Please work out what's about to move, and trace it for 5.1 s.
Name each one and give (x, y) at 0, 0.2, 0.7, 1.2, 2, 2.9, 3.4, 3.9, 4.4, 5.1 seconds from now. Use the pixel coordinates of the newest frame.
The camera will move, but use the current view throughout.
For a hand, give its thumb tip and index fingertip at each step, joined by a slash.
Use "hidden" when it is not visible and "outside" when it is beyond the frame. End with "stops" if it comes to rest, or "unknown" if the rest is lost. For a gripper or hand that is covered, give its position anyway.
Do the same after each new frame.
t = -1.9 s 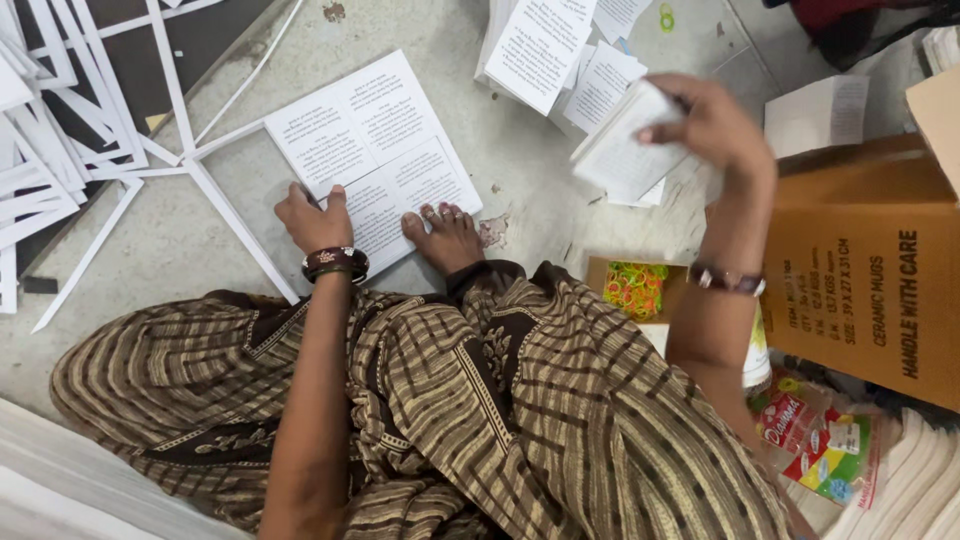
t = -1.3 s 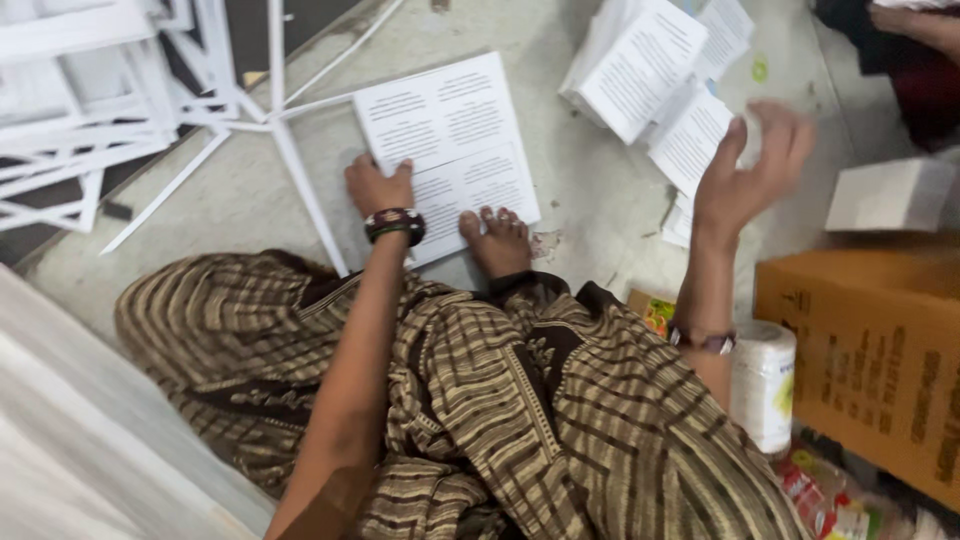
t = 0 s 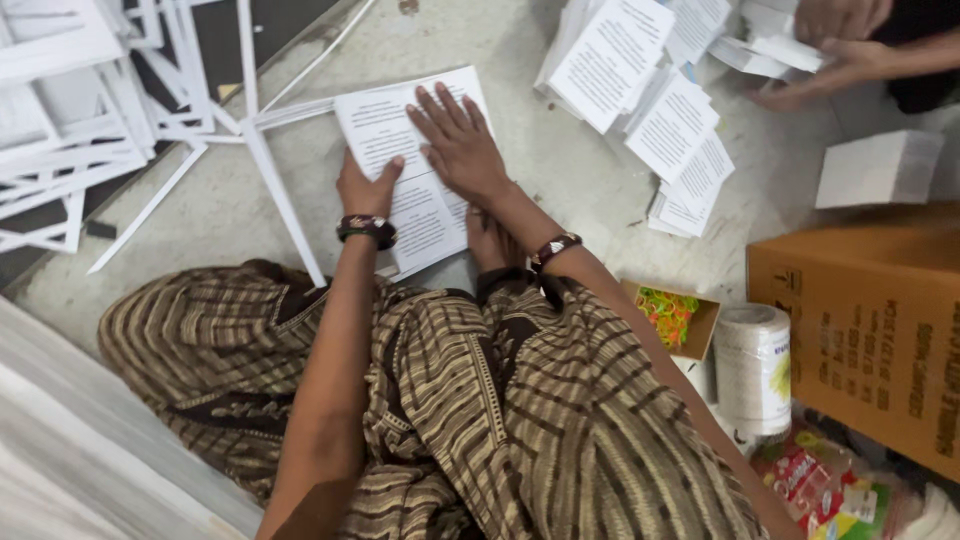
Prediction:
stack of printed cards: (393, 177) (395, 172) (403, 169) (422, 137) (322, 174) (397, 166) (378, 189) (415, 187) (731, 157) (690, 127)
stack of printed cards: (468, 98) (468, 98) (468, 98) (468, 98) (468, 98) (468, 98) (468, 98) (468, 98) (468, 98) (456, 148)
left hand: (398, 157)/(372, 143) (398, 162)/(372, 147) (407, 171)/(381, 154) (437, 144)/(411, 135) (334, 169)/(313, 151) (379, 194)/(375, 167) (375, 212)/(338, 161) (378, 207)/(334, 162) (388, 203)/(381, 180) (432, 155)/(397, 138)
right hand: (419, 145)/(401, 98) (418, 143)/(404, 96) (422, 144)/(409, 97) (436, 136)/(424, 88) (424, 145)/(416, 117) (426, 186)/(431, 145) (396, 205)/(400, 142) (438, 201)/(443, 160) (739, 175)/(741, 157) (486, 152)/(504, 116)

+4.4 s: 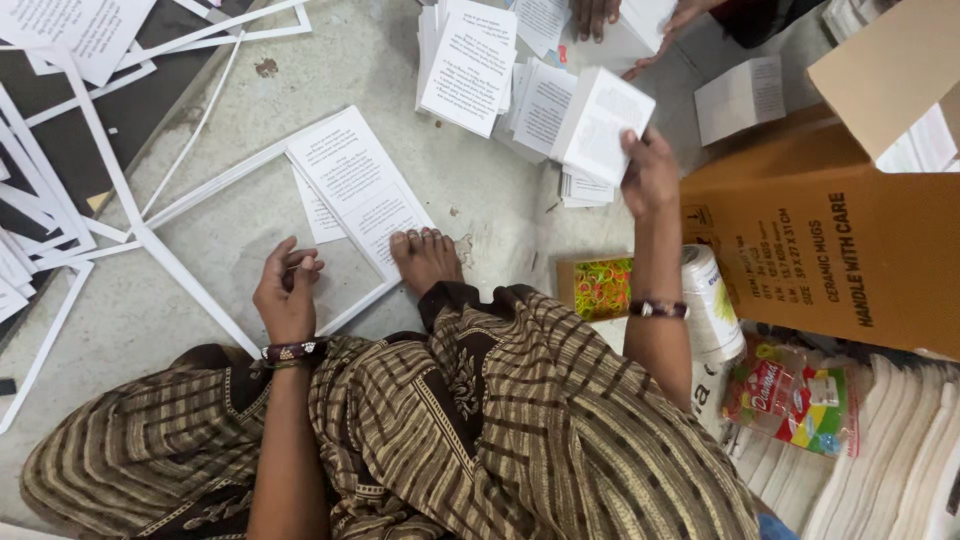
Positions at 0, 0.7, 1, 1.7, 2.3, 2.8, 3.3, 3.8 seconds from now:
stack of printed cards: (603, 125) (557, 108) stops
stack of printed cards: (362, 187) (352, 187) (349, 185) (348, 180) (375, 200) (337, 191) (267, 221) (271, 214)
white paper border frames: (195, 288) (195, 288) (195, 288) (195, 288) (245, 244) (264, 196) (280, 205) (280, 205)
left hand: (306, 258)/(292, 239) (338, 199)/(297, 193) (344, 193)/(302, 196) (363, 177)/(353, 168) (389, 185)/(381, 174) (366, 210)/(356, 202) (279, 222)/(260, 217) (317, 214)/(306, 210)
right hand: (617, 137)/(615, 121) (387, 182)/(393, 143) (363, 163)/(376, 139) (359, 128)/(360, 136) (288, 159)/(294, 128) (238, 50)/(237, 36) (271, 108)/(246, 49) (286, 165)/(301, 162)

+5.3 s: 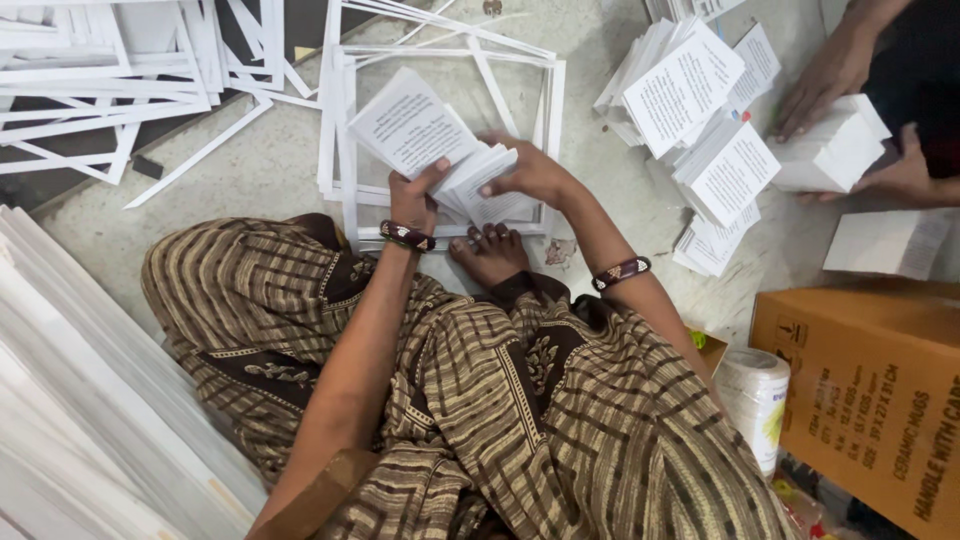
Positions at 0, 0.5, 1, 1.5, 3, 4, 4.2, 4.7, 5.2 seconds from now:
stack of printed cards: (432, 147) (392, 141) (492, 165) (517, 225) (767, 238) (730, 170) stops
white paper border frames: (442, 147) (442, 147) (442, 147) (442, 147) (424, 144) (415, 126) (412, 119) (361, 56) outside
left hand: (443, 161)/(435, 144) (380, 134)/(382, 115) (437, 149)/(454, 150) (450, 190)/(433, 168) (330, 148)/(281, 112) (334, 165)/(305, 143) (335, 158)/(314, 141) (221, 79)/(181, 46) (59, 75)/outside
right hand: (479, 194)/(471, 145) (461, 220)/(449, 186) (524, 181)/(528, 152) (522, 214)/(525, 182) (435, 263)/(440, 237) (481, 224)/(494, 199) (503, 178)/(549, 139) (507, 83)/(552, 31) outside

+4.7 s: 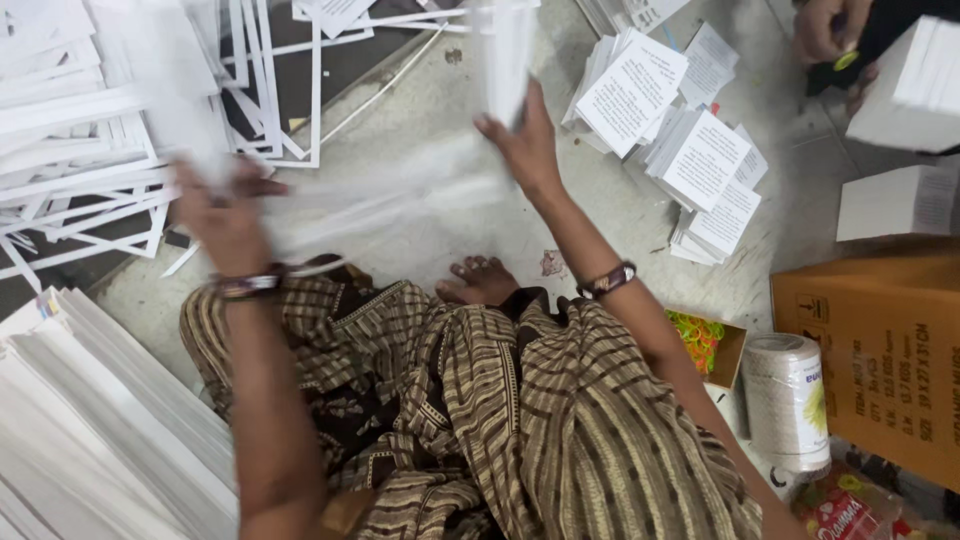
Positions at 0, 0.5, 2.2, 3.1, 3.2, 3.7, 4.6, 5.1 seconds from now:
white paper border frames: (353, 120) (147, 65) stops
stack of perforated printed sheets: hidden hidden outside (431, 168) (432, 185) (449, 204) (462, 214) (489, 203)
stack of printed cards: hidden hidden hidden hidden hidden hidden (418, 245) (404, 266)
white paper border frames: hidden hidden hidden hidden hidden hidden (426, 167) (418, 187)
left hand: (229, 158)/(196, 137) (105, 179)/(52, 177) outside (353, 232)/(378, 203) (363, 236)/(386, 215) (384, 225)/(394, 216) (404, 233)/(427, 216) (390, 272)/(421, 242)
right hand: (479, 119)/(512, 67) outside outside (537, 196)/(534, 169) (524, 206)/(519, 186) (531, 228)/(527, 212) (455, 134)/(461, 160) (443, 139)/(458, 163)

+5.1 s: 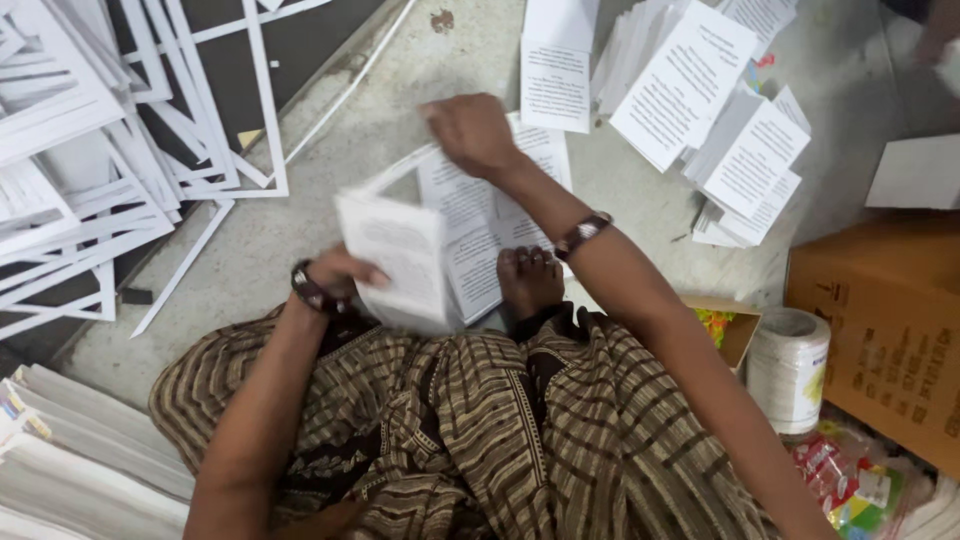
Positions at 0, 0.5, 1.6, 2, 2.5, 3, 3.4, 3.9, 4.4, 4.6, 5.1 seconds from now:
stack of printed cards: (396, 262) (408, 247) (411, 254) (403, 256) (430, 246) (422, 288) (425, 325) (407, 336) (521, 237) (559, 220) (819, 245)
white paper border frames: (402, 168) (376, 150) (371, 193) (356, 213) (351, 210) (346, 220) (345, 215) (346, 217) (338, 220) (338, 223) (338, 258)
left hand: (382, 273)/(412, 229) (388, 207)/(405, 188) (370, 147)/(387, 151) (338, 158)/(370, 161) (397, 242)/(387, 231) (364, 223)/(379, 220) (369, 221)/(380, 225) (364, 219)/(375, 224) (355, 220)/(353, 217) (339, 225)/(322, 213) (415, 222)/(397, 207)
right hand: (428, 108)/(447, 132) (426, 204)/(426, 184) (420, 242)/(422, 218) (417, 257)/(415, 231) (440, 204)/(428, 187) (426, 279)/(448, 236) (404, 276)/(387, 202) (425, 319)/(424, 290) (519, 238)/(528, 198) (570, 225)/(590, 177) (485, 230)/(501, 217)

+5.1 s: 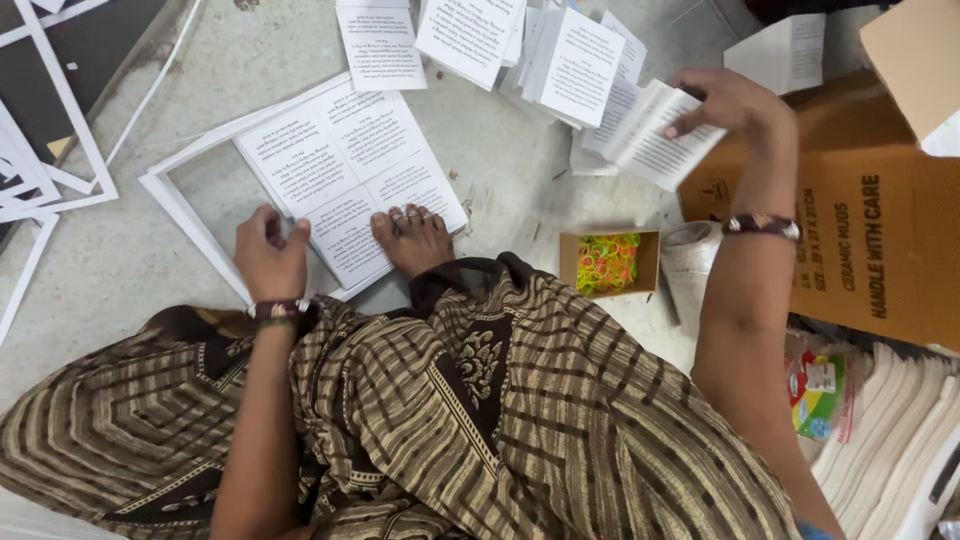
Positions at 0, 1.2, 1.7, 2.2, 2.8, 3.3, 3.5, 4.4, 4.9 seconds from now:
stack of perforated printed sheets: (354, 183) (346, 181) (344, 184) (342, 186) (300, 177) (288, 172) stops
stack of printed cards: (663, 135) (631, 114) (631, 114) (631, 114) (631, 114) hidden hidden hidden hidden
stack of printed cards: hidden (319, 177) (324, 180) (329, 191) (300, 183) (252, 205) (263, 204) (310, 178) (309, 180)
left hand: (299, 221)/(277, 210) (323, 177)/(292, 181) (325, 187)/(299, 196) (330, 199)/(307, 193) (299, 174)/(285, 169) (261, 191)/(252, 185) (250, 194)/(257, 183) (310, 195)/(301, 176) (229, 178)/(241, 162)
right hand: (378, 218)/(397, 206) (408, 155)/(426, 105) (408, 157)/(423, 108) (408, 157)/(416, 102) (350, 202)/(346, 142) (357, 214)/(336, 148) (360, 185)/(339, 138) (285, 122)/(276, 99) (316, 159)/(329, 129)

